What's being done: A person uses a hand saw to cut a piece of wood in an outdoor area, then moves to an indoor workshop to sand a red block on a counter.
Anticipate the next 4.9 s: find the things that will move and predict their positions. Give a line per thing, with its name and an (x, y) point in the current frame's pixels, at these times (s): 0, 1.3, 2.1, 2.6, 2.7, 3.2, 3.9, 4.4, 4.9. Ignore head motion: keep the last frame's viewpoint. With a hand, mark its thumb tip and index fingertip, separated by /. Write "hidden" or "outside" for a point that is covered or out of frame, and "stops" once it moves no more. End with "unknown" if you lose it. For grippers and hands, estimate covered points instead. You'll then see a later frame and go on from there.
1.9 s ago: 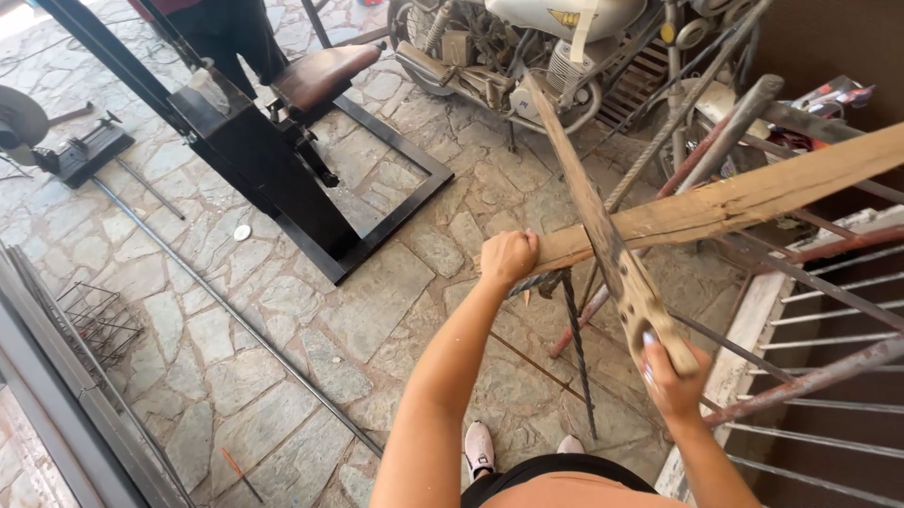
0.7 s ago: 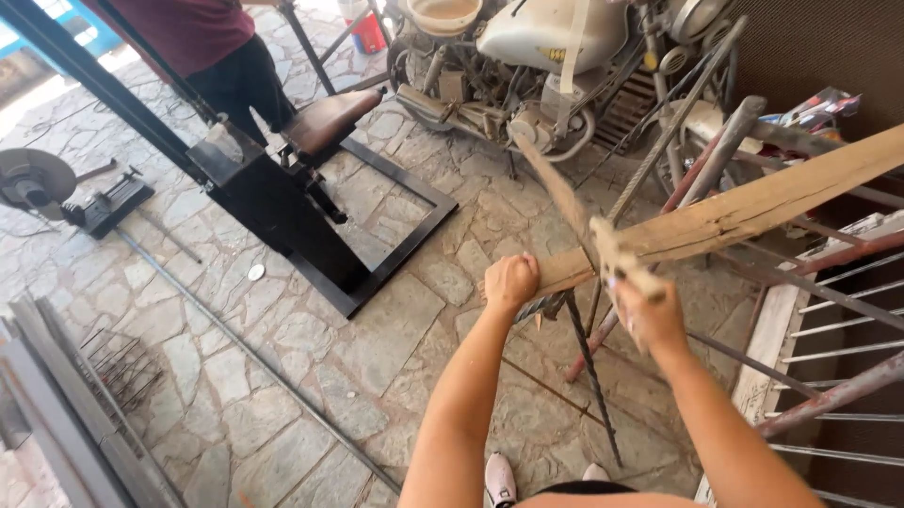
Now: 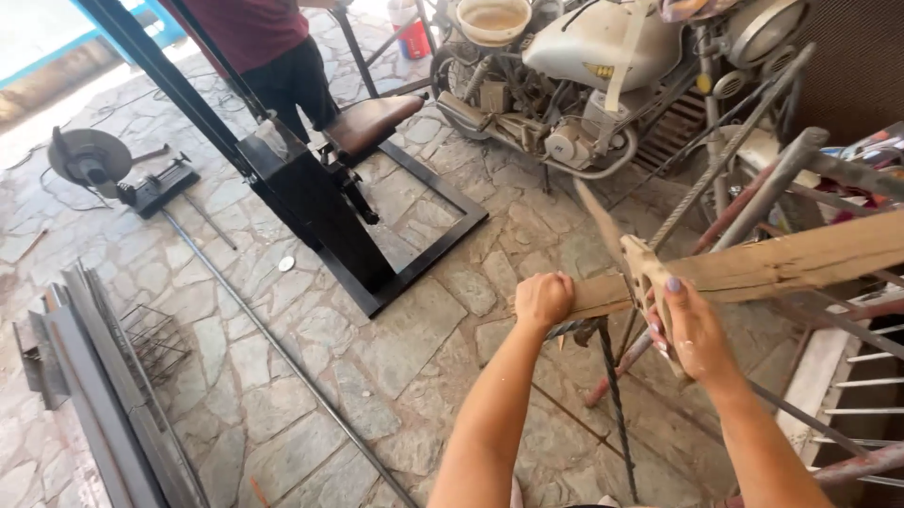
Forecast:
hand saw with wooden handle: (630, 261) (634, 282) (675, 336) outside outside (881, 309) (747, 285) (757, 286) (729, 274)
long wooden plank: (742, 271) (757, 279) (784, 284) (787, 277) (792, 271) (784, 257) (814, 280) (794, 264) (800, 257)
left hand: (562, 275)/(556, 298) (565, 277)/(555, 297) (563, 277)/(556, 304) (568, 274)/(557, 300) (568, 277)/(554, 292) (568, 303)/(561, 317) (590, 313)/(564, 286) (522, 322)/(531, 301) (587, 314)/(576, 288)
right hand: (668, 280)/(643, 303) (687, 362)/(663, 384) (799, 449)/(743, 449) outside outside outside/(882, 469) (801, 377)/(760, 392) (858, 377)/(792, 390) (816, 361)/(759, 375)

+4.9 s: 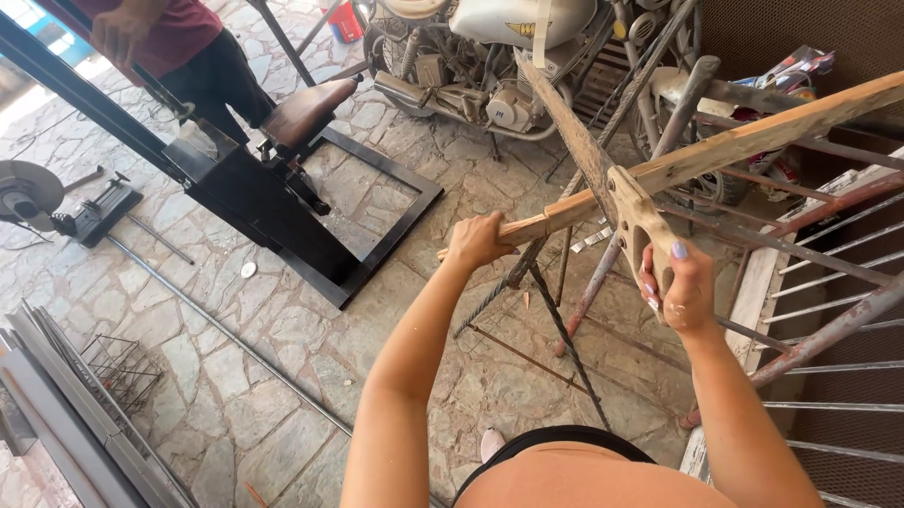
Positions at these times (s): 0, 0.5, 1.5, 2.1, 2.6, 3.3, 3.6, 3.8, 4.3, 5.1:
hand saw with wooden handle: (605, 181) (544, 213) (549, 218) (577, 178) (654, 177) (881, 172) (770, 102) (726, 60) (731, 9) (706, 25)
long wooden plank: (685, 165) (669, 165) (661, 176) (669, 148) (700, 116) (728, 101) (723, 109) (715, 124) (736, 116) (717, 127)
left hand: (515, 251)/(504, 229) (515, 248)/(497, 236) (516, 252)/(498, 237) (512, 247)/(490, 234) (508, 219)/(482, 251) (492, 224)/(473, 257) (495, 226)/(473, 256) (497, 225)/(474, 253) stops
right hand: (677, 241)/(642, 266) (593, 287)/(601, 318) (581, 302)/(585, 319) (635, 264)/(640, 288) (707, 293)/(700, 300) (876, 335)/(882, 336) (823, 221)/(847, 210) (783, 140)/(807, 130) (754, 73)/(778, 69) (738, 89)/(756, 52)

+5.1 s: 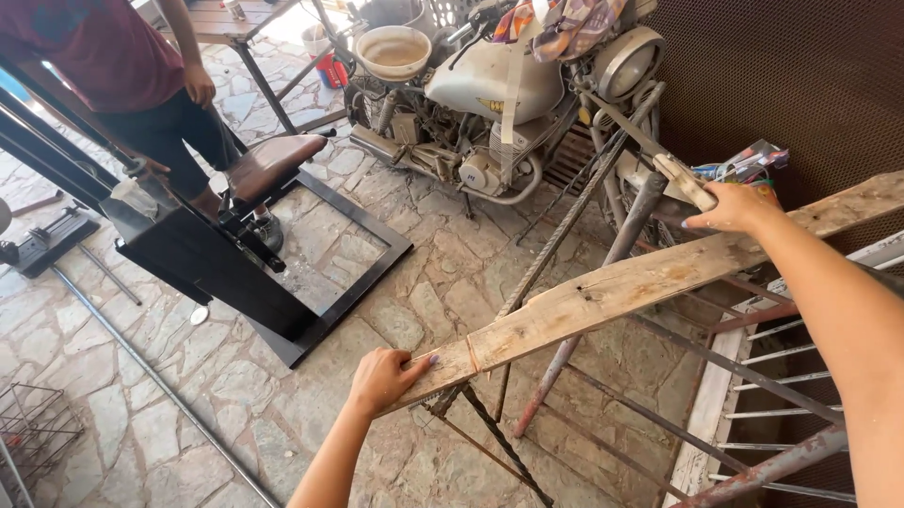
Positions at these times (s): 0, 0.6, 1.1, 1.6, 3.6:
hand saw with wooden handle: (654, 152) (656, 173) stops
long wooden plank: (657, 274) (592, 305) (566, 329) (526, 359) outside
left hand: (433, 356)/(396, 378) (411, 356)/(390, 386) (346, 319)/(326, 353) (231, 271)/(200, 321) outside
right hand: (683, 223)/(702, 185) (614, 306)/(625, 265) (649, 351)/(633, 283) (597, 399)/(603, 317) outside/(452, 477)

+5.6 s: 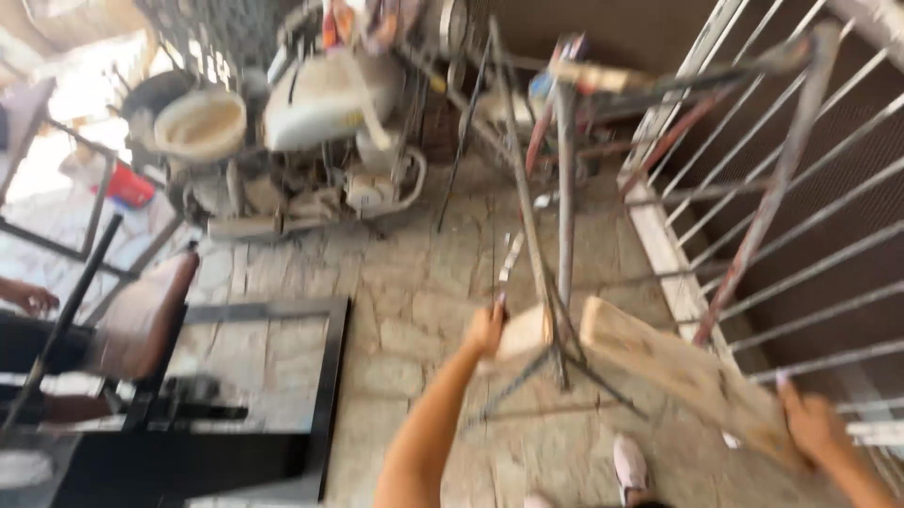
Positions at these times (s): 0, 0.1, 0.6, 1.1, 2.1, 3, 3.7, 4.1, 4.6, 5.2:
long wooden plank: (706, 384) (743, 361) (681, 418) (621, 404) (623, 370) (632, 156) (580, 185) (592, 184) (682, 159) (682, 159)
short wooden block: (520, 333) (521, 322) (477, 403) (424, 497) (428, 455) (471, 318) (487, 312) (510, 308) (545, 297) (597, 273)
right hand: (783, 365)/(788, 420) (790, 361)/(791, 415) (774, 407)/(774, 462) (615, 324)/(642, 380) (515, 372)/(524, 350) (557, 206)/(555, 190) (560, 204)/(557, 176) (567, 213)/(560, 188) (615, 274)/(575, 230) (625, 252)/(610, 207)

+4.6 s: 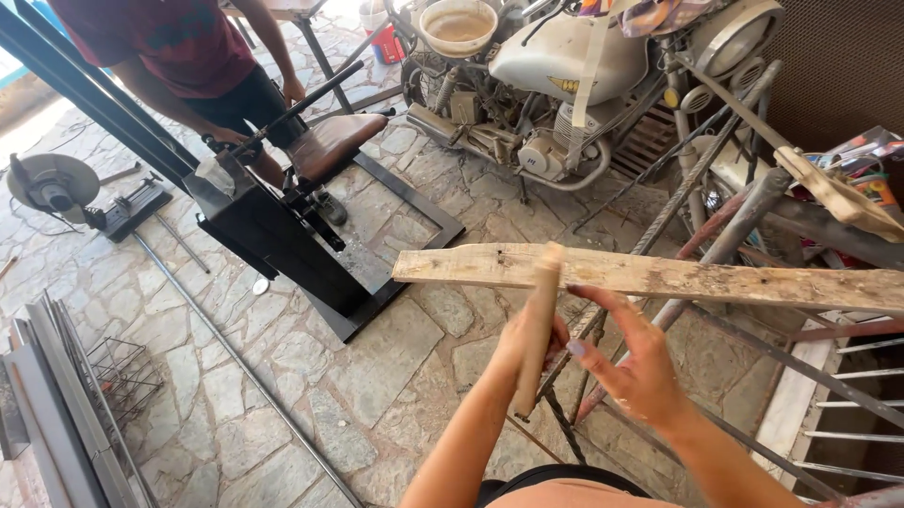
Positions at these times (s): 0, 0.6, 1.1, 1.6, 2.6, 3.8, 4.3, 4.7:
hand saw with wooden handle: (785, 152) (785, 152) (785, 152) (775, 149) (847, 162) (594, 358) (588, 345) (680, 375)
short wooden block: (537, 330) (575, 338) (594, 319) (543, 319) (536, 327) (545, 333) (537, 333) (514, 332)
left hand: (540, 293)/(559, 340) (521, 305)/(504, 346) (578, 361)/(556, 298) (538, 358)/(513, 303) (529, 350)/(514, 338) (532, 351)/(518, 343) (532, 353)/(516, 349) (510, 345)/(490, 338)
right hand: (576, 345)/(582, 291) (615, 342)/(637, 298) (632, 313)/(648, 278) (819, 199)/(857, 180) (879, 287)/(879, 279) (633, 500)/outside (632, 460)/(622, 480) outside

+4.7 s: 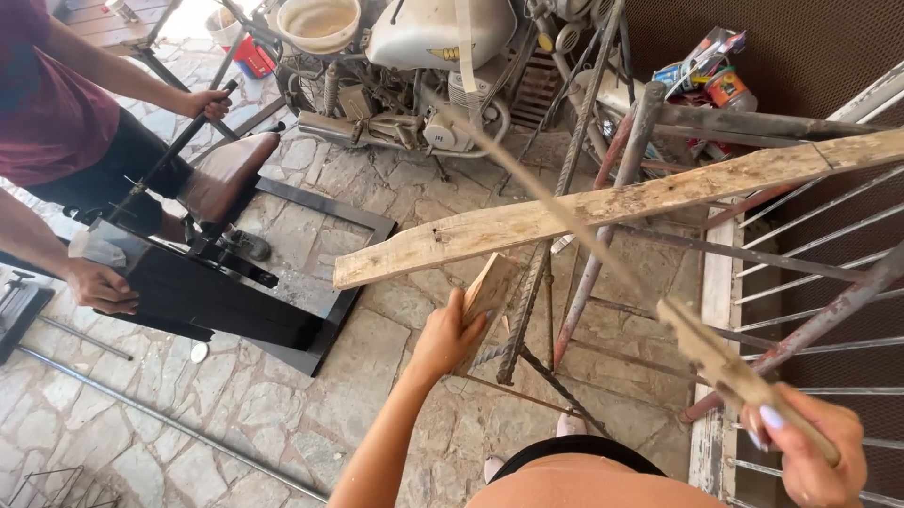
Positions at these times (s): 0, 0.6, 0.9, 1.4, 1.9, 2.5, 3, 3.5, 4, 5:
hand saw with wooden handle: (643, 289) (735, 152) (728, 150) (729, 154) (729, 154) (729, 154) (729, 154) (729, 154) hidden hidden
short wooden block: (483, 303) (461, 349) (479, 343) (513, 317) (536, 342) (538, 345) (598, 443) outside outside hidden
left hand: (484, 317)/(462, 318) (465, 352)/(448, 360) (483, 352)/(467, 353) (516, 345)/(492, 337) (530, 360)/(510, 336) (536, 365)/(516, 354) (602, 454)/(599, 445) outside outside unknown
right hand: (773, 421)/(738, 410) (706, 231)/(727, 246) (680, 245)/(719, 248) (674, 270)/(686, 251) (596, 336)/(591, 313) (602, 354)/(602, 332) outside outside outside unknown

